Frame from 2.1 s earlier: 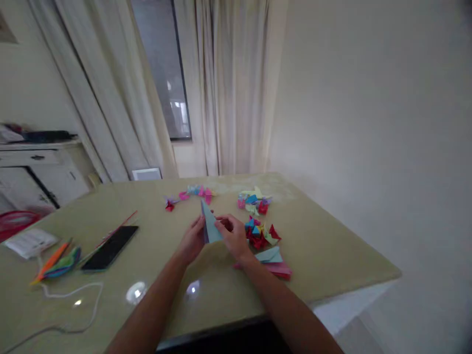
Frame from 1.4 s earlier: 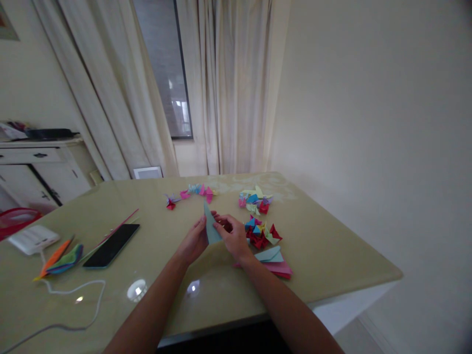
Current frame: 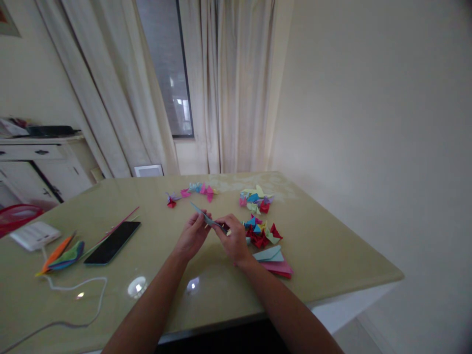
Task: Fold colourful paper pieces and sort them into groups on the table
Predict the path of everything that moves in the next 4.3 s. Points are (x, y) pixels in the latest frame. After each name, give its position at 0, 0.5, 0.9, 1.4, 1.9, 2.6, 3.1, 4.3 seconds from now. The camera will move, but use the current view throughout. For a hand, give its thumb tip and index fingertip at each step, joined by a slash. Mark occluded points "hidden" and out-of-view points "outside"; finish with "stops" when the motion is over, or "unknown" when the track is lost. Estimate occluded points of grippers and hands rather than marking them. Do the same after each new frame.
light blue paper plane: (207, 218) (211, 221) (239, 243) (248, 250) (268, 243) (270, 258) (262, 268) (260, 271)
left hand: (203, 216)/(203, 212) (212, 217)/(212, 217) (240, 241)/(243, 240) (246, 246)/(247, 247) (253, 264)/(257, 256) (249, 269)/(248, 259) (251, 266)/(254, 260) (255, 276)/(254, 269)
right hand: (214, 224)/(213, 225) (217, 220)/(219, 216) (252, 219)/(249, 221) (246, 260)/(246, 248) (283, 251)/(277, 246) (282, 247)/(278, 249) (264, 262)/(262, 252) (261, 275)/(268, 270)

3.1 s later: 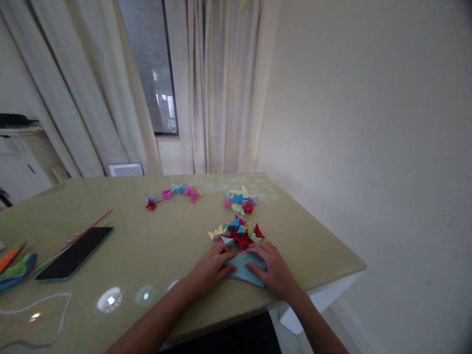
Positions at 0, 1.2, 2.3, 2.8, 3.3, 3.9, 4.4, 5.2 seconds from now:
light blue paper plane: (244, 268) (243, 272) (243, 267) (245, 261) (244, 261) (244, 252) (246, 259) (232, 260)
stack of pink and blue paper planes: hidden hidden (243, 272) (245, 257) (244, 259) (248, 250) (247, 255) (233, 255)
left hand: (234, 267)/(237, 261) (237, 277)/(236, 269) (235, 272)/(236, 264) (234, 263)/(236, 262) (234, 261)/(234, 261) (233, 259)/(235, 259) (234, 262)/(234, 264) (232, 265)/(232, 254)
right hand: (246, 262)/(245, 252) (243, 275)/(250, 269) (243, 269)/(245, 262) (246, 263)/(245, 250) (247, 259)/(243, 257) (280, 242)/(277, 232) (276, 250)/(270, 237) (233, 265)/(234, 235)

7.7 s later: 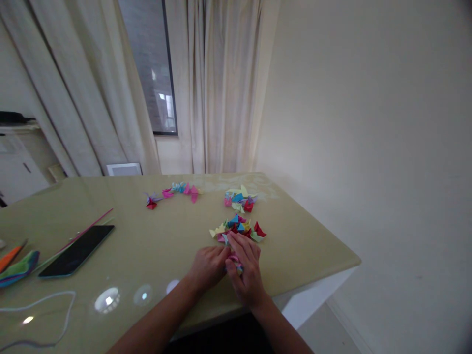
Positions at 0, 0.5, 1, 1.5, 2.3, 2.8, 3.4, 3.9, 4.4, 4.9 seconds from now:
light blue paper plane: hidden hidden hidden hidden (240, 269) (254, 242) hidden hidden hidden hidden
stack of pink and blue paper planes: (235, 261) (237, 262) (231, 268) (231, 269) (239, 273) hidden hidden hidden hidden hidden
pink paper crane: (194, 193) (194, 193) (194, 193) (194, 193) (194, 193) (195, 193) (221, 181) (235, 183) (223, 206) (222, 196)
yellow paper boat: (200, 191) (200, 191) (200, 191) (200, 191) (200, 191) (200, 191) hidden hidden (210, 188) (221, 184)
left hand: (228, 255)/(230, 256) (230, 255)/(228, 260) (228, 256)/(230, 259) (228, 267)/(223, 267) (201, 193)/(198, 196) (197, 192)/(196, 190) (218, 175)/(219, 176) (209, 195)/(208, 188) (212, 189)/(213, 188) (221, 181)/(224, 176)
right hand: (229, 260)/(228, 236) (227, 262)/(233, 234) (236, 259)/(227, 239) (229, 270)/(223, 265) (251, 259)/(249, 258) (268, 226)/(265, 220) (227, 183)/(225, 179) (237, 181)/(234, 181) (222, 199)/(221, 198) (224, 184)/(224, 184)

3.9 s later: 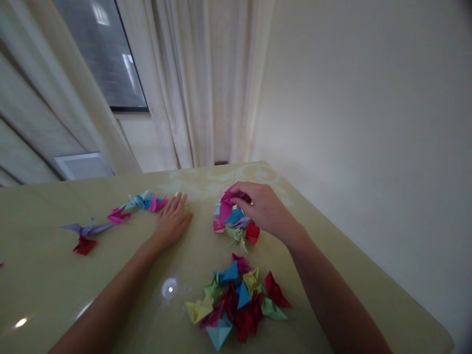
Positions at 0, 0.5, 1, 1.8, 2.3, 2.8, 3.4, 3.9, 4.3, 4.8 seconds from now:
pink paper crane: (228, 204) (210, 239) (205, 239) stops
yellow paper boat: hidden (189, 205) (203, 209) (222, 310) stops
pink paper crane: (157, 205) (157, 205) (157, 205) (173, 201) (188, 219) (188, 230) (188, 261) (169, 270) stops
blue paper crane: (147, 204) (147, 204) (147, 204) (147, 204) (147, 204) (161, 205) (163, 193) (174, 199) (190, 201) (185, 211)
left hand: (190, 211)/(189, 197) (191, 209)/(193, 205) (200, 213)/(206, 196) (169, 201)/(168, 203) (186, 205)/(188, 199) (157, 213)/(160, 207) (164, 191)/(164, 184) (180, 196)/(182, 190) (199, 205)/(201, 197) (192, 200)/(204, 202)
right hand: (231, 201)/(227, 201) (207, 230)/(206, 226) (206, 216)/(207, 214) (207, 239)/(207, 241) (207, 217)/(201, 218) (207, 225)/(200, 228) (194, 250)/(191, 248) (202, 214)/(204, 212) (212, 203)/(217, 206) (216, 201)/(218, 203)

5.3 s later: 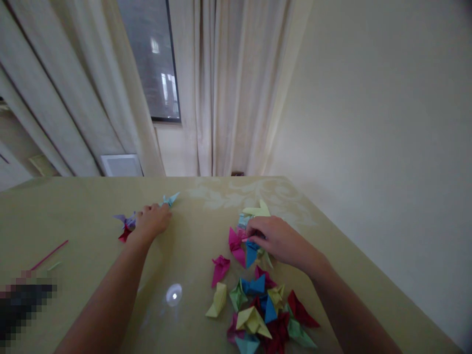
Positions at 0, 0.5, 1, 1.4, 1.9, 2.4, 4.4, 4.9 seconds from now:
blue paper crane: (251, 252) (246, 263) stops
pink paper crane: (172, 213) (187, 214) (231, 219) (236, 222) (227, 234) (225, 230) (206, 245) (206, 245)
lavender paper crane: (126, 220) (126, 220) (126, 220) (126, 220) (140, 222) (187, 213) (221, 235) (221, 245)
red paper boat: (124, 235) (124, 235) (124, 235) (124, 235) (124, 235) (124, 235) hidden (208, 230)
left hand: (168, 213)/(167, 210) (192, 204)/(197, 198) (235, 213)/(236, 196) (226, 206)/(229, 200) (168, 223)/(162, 214) (189, 222)/(187, 214) unknown
right hand: (253, 239)/(249, 242) (245, 239)/(245, 241) (234, 229)/(236, 217) (243, 222)/(241, 223) (231, 236)/(223, 232) (232, 234)/(224, 234) (227, 240)/(224, 240) (226, 229)/(226, 222)

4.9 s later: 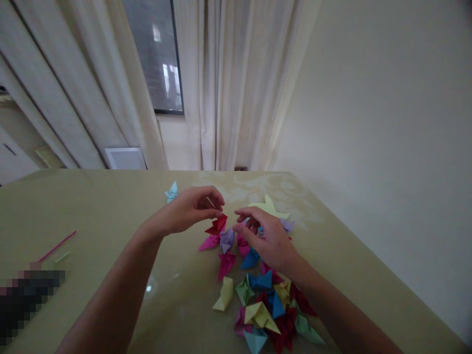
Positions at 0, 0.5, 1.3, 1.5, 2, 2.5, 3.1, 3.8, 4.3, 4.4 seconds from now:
red paper boat: (217, 225) (235, 229) (235, 295) stops
light blue paper crane: (172, 193) (172, 193) (197, 195) (235, 211) (298, 226) (305, 262) (303, 258) stops
left hand: (223, 213)/(221, 208) (233, 214)/(233, 213) (197, 200)/(199, 198) (231, 205)/(231, 205) (251, 230)/(251, 226) (219, 284)/(217, 283) (212, 302)/(203, 324) (199, 295)/(189, 321) outside outside
right hand: (235, 224)/(234, 217) (241, 231)/(240, 232) (236, 244)/(236, 241) (241, 224)/(243, 207) (294, 230)/(294, 231) (309, 261)/(307, 261) (314, 264)/(324, 275) (313, 256)/(327, 286) stops

